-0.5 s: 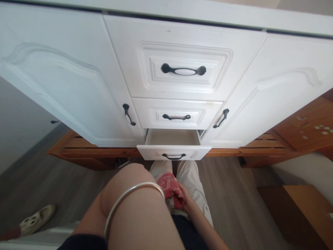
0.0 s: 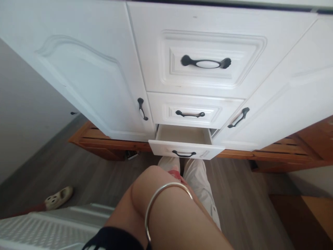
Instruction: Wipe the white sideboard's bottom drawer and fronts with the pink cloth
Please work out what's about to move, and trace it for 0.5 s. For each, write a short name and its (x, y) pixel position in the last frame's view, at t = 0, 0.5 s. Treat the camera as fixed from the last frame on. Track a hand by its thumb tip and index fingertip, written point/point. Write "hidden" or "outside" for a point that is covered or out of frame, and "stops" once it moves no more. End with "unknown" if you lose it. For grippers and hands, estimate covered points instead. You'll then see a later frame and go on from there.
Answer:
pink patterned cloth: (175, 175) (180, 201)
right hand: (177, 182)/(173, 176) (183, 189)/(179, 186)

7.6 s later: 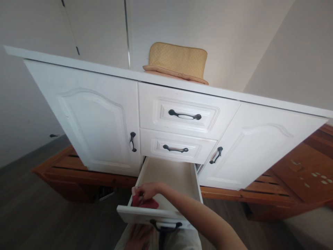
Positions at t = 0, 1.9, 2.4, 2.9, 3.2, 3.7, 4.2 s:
pink patterned cloth: (145, 202) (184, 201) (211, 196) (221, 208) (206, 198) (169, 184) (141, 173)
white drawer with black handle: (165, 221) (165, 221) (166, 220) (169, 178) (170, 170) stops
right hand: (140, 206)/(140, 201) (188, 200)/(187, 196) (217, 201)/(213, 196) (228, 209)/(217, 209) (213, 198)/(210, 196) unknown

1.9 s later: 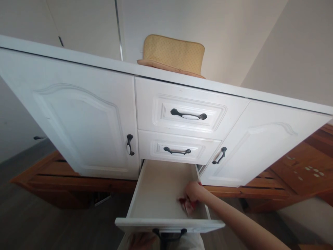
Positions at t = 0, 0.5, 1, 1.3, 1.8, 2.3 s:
pink patterned cloth: (187, 205) (216, 199) (226, 210) (210, 201) (170, 187) (140, 177)
white drawer with black handle: (170, 228) (169, 227) (170, 181) (170, 172) stops
right hand: (191, 203)/(190, 200) (223, 205)/(219, 199) (233, 212)/(222, 211) (217, 200)/(213, 198) unknown

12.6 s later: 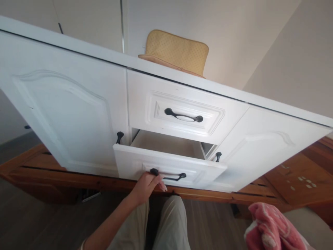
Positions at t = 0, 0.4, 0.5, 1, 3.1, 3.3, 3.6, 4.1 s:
pink patterned cloth: hidden hidden (239, 193) (178, 141) (237, 232) (226, 217) (180, 195) (145, 165)
white drawer with black handle: hidden (163, 175) (163, 175) (163, 175) (157, 218) (153, 233) stops
white drawer with black handle: (168, 171) (169, 151) stops
left hand: (162, 175)/(165, 191) (163, 159)/(165, 170) (158, 171)/(161, 181) (145, 206)/(146, 196) (156, 222)/(160, 228) (156, 248)/(160, 247) outside (138, 240)/outside

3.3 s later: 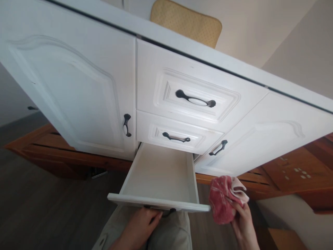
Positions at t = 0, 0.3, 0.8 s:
pink patterned cloth: (226, 198) (185, 177) (150, 149)
left hand: (162, 218)/(166, 217) (158, 235)/(164, 232) (145, 211)/(155, 219)
right hand: (230, 199)/(232, 192) (190, 180)/(184, 169) (151, 149)/(146, 149)

